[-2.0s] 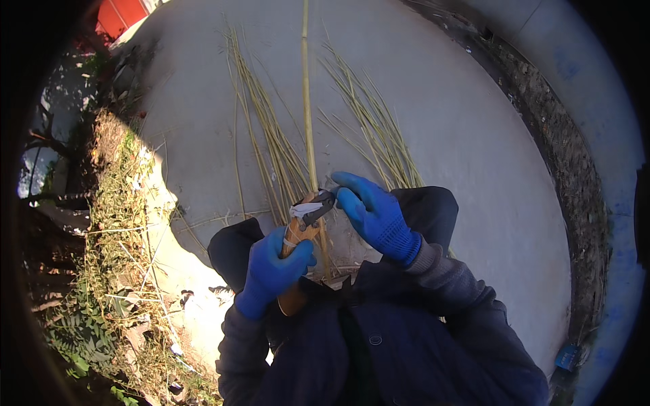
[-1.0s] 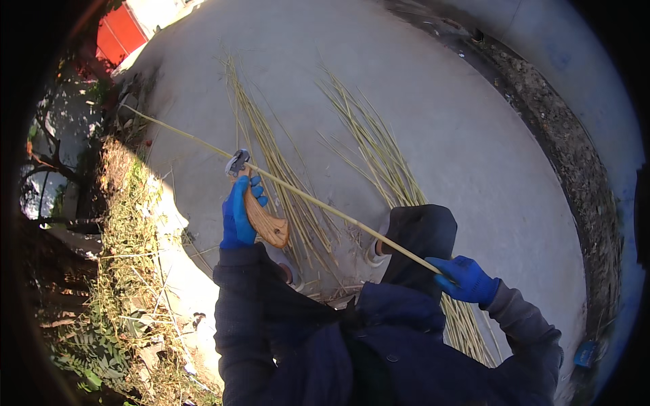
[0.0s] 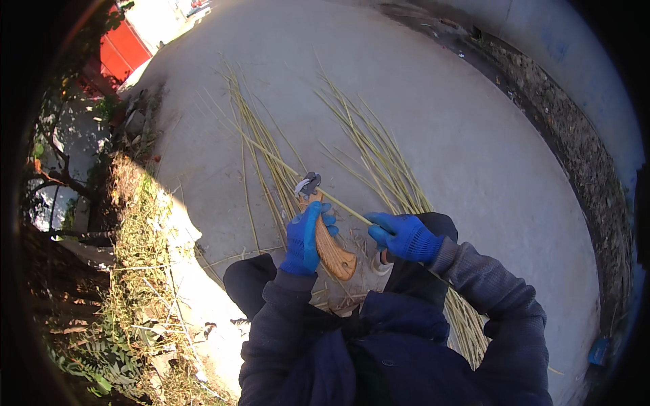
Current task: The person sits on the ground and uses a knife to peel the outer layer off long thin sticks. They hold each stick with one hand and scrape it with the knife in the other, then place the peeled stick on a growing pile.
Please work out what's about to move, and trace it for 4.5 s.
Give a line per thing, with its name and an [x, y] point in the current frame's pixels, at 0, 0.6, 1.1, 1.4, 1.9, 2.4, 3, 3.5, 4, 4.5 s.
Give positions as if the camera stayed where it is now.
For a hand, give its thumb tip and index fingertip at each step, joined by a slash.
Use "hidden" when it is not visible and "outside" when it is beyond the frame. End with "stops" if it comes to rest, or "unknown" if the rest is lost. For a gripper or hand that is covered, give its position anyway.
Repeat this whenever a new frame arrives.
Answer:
wooden-handled peeling knife: [321, 228] [210, 204] [213, 197] [177, 200] [236, 211] [256, 220] [272, 234] [261, 223] [256, 229] [254, 226]
long thin stick: [340, 205] [362, 244] [369, 249] [408, 227] [463, 210] [450, 252] hidden hidden hidden hidden
long thin stick: [284, 139] [284, 139] [284, 139] [284, 139] [284, 139] [284, 139] [284, 139] [284, 139] [290, 155] [271, 141]
left hand: [315, 206]/[323, 205] [200, 186]/[203, 182] [204, 173]/[210, 170] [164, 186]/[171, 183] [233, 191]/[241, 188] [257, 206]/[262, 200] [271, 210]/[278, 210] [259, 213]/[272, 217] [255, 227]/[264, 232] [248, 210]/[260, 213]
right hand: [376, 233]/[372, 225] [506, 294]/[509, 291] [512, 287]/[513, 284] [534, 308]/[534, 302] [506, 302]/[506, 302] [467, 308]/[466, 309] [467, 239]/[474, 238] [340, 210]/[350, 208] [343, 239]/[350, 237] [324, 208]/[325, 216]

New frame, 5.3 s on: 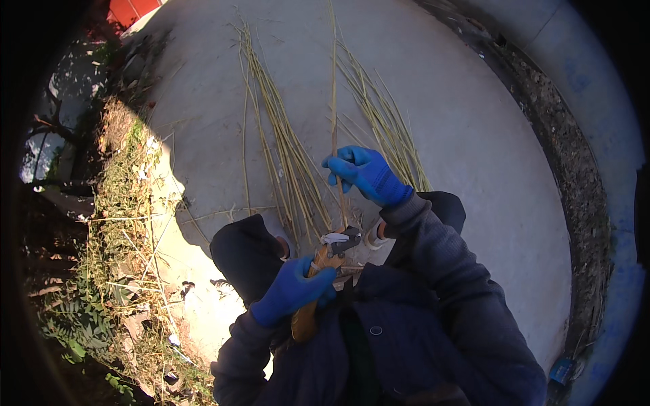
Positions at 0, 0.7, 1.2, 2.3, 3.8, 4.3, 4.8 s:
wooden-handled peeling knife: [320, 269] [313, 275] [310, 264] [263, 166] [248, 171] [171, 158] [104, 185]
long thin stick: [334, 112] [342, 118] [338, 130] [313, 156] [327, 185] [354, 197] [440, 168]
left hand: [331, 273]/[330, 278] [324, 277]/[320, 276] [316, 266]/[310, 267] [254, 140]/[260, 137] [234, 150]/[239, 146] [162, 140]/[170, 132] [94, 174]/[99, 167]
right hand: [331, 161]/[327, 168] [334, 173]/[333, 183] [329, 210]/[333, 214] [447, 256]/[443, 233] [430, 242]/[428, 232] [532, 276]/[530, 272] [557, 316]/[557, 315]

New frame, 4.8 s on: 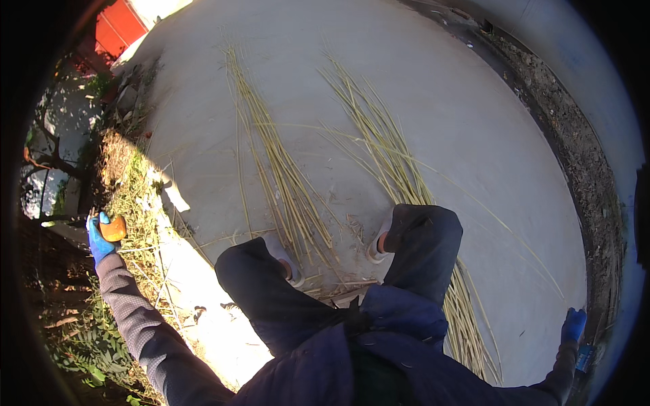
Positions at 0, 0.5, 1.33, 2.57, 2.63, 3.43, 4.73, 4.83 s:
wooden-handled peeling knife: [108, 225] [204, 214] [255, 204] [247, 196] [246, 199] [277, 229] [317, 300] [319, 300]
long thin stick: [437, 173] [460, 184] hidden hidden hidden hidden hidden hidden
long thin stick: hidden hidden hidden [304, 154] [308, 146] [433, 86] [346, 149] [340, 144]
left hand: [97, 216]/[100, 209] [194, 193]/[201, 186] [250, 179]/[259, 178] [245, 187]/[254, 189] [243, 184]/[252, 188] [281, 207]/[285, 208] [325, 303]/[323, 299] [326, 304]/[322, 302]
right hand: [570, 313]/[570, 312] [512, 301]/[512, 304] [486, 219]/[484, 212] [370, 189]/[372, 187] [386, 177]/[388, 175] [449, 196]/[440, 202] [338, 233]/[341, 242] [335, 229]/[335, 238]

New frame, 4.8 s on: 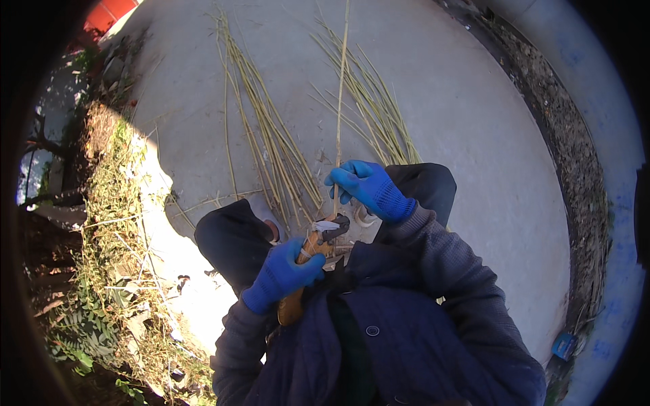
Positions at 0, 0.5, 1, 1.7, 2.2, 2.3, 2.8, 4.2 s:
wooden-handled peeling knife: [312, 254] [298, 230] [195, 169] [262, 170] [130, 199] [130, 199] [212, 181] [230, 158]
long thin stick: [341, 91] [293, 105] [266, 181] [291, 155] [412, 164] [457, 174] [462, 231] hidden
left hand: [320, 258]/[315, 257] [309, 225]/[311, 221] [178, 151]/[187, 147] [243, 146]/[251, 143] [120, 188]/[122, 186] [117, 186]/[120, 181] [205, 159]/[212, 152] [228, 140]/[238, 145]
right hand: [332, 177]/[330, 188] [328, 203]/[322, 204] [400, 260]/[403, 255] [335, 188]/[336, 190] [526, 216]/[525, 211] [521, 219]/[520, 215] [479, 252]/[479, 255] [333, 155]/[339, 154]

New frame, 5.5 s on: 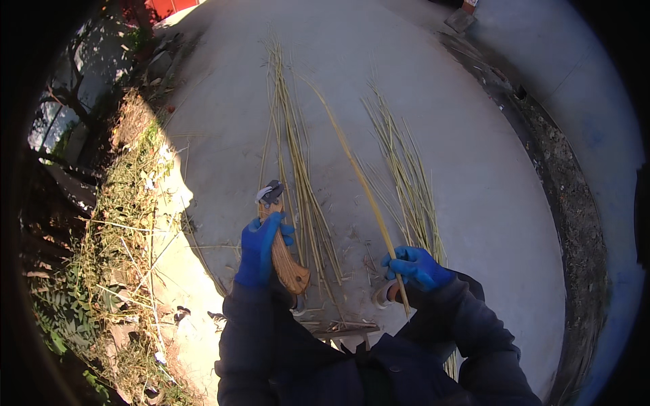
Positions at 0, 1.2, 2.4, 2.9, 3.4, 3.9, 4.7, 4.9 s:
wooden-handled peeling knife: [277, 242] [283, 247] [347, 346] [341, 341] [367, 310] [293, 208] [284, 199] [338, 234]
long thin stick: [357, 171] [536, 201] [407, 209] [392, 206] [363, 174] [361, 236] [361, 242] [388, 249]
left hand: [276, 215]/[281, 216] [288, 224]/[289, 225] [358, 353]/[349, 343] [348, 343]/[343, 338] [377, 298]/[378, 293] [297, 178]/[303, 173] [286, 172]/[289, 167] [340, 206]/[342, 200]
right hand: [391, 262]/[384, 263] [522, 353]/[513, 346] [382, 297]/[384, 292] [374, 287]/[376, 278] [389, 295]/[388, 286] [460, 368]/[463, 360] [465, 379]/[466, 366] [455, 359]/[452, 342]

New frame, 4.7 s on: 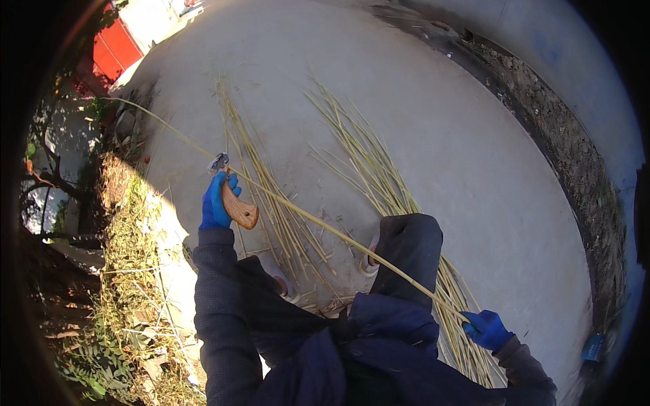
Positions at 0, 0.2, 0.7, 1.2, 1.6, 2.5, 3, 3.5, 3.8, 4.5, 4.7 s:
wooden-handled peeling knife: [230, 196] [275, 209] [238, 202] [332, 228] [210, 193] [230, 218] [233, 218] [244, 231] [232, 234] [224, 234] [225, 230]
long thin stick: [300, 211] [315, 208] [299, 219] [350, 208] [352, 243] [455, 242] [429, 233] [391, 151] hidden hidden hidden
left hand: [222, 174]/[229, 171] [265, 185]/[272, 181] [233, 180]/[240, 176] [325, 202]/[332, 202] [198, 175]/[202, 172] [229, 203]/[236, 195] [234, 199]/[240, 196] [239, 208]/[249, 210] [224, 217]/[240, 218] [220, 231]/[233, 235] [220, 224]/[234, 226]
right hand: [459, 326]/[455, 310] [430, 303]/[422, 286] [432, 318]/[428, 308] [388, 260]/[383, 254] [492, 329]/[490, 324] [459, 266]/[462, 266] [422, 241]/[422, 243] [408, 167]/[417, 163] [349, 180]/[358, 177] [319, 241]/[327, 240] [322, 232]/[329, 233]

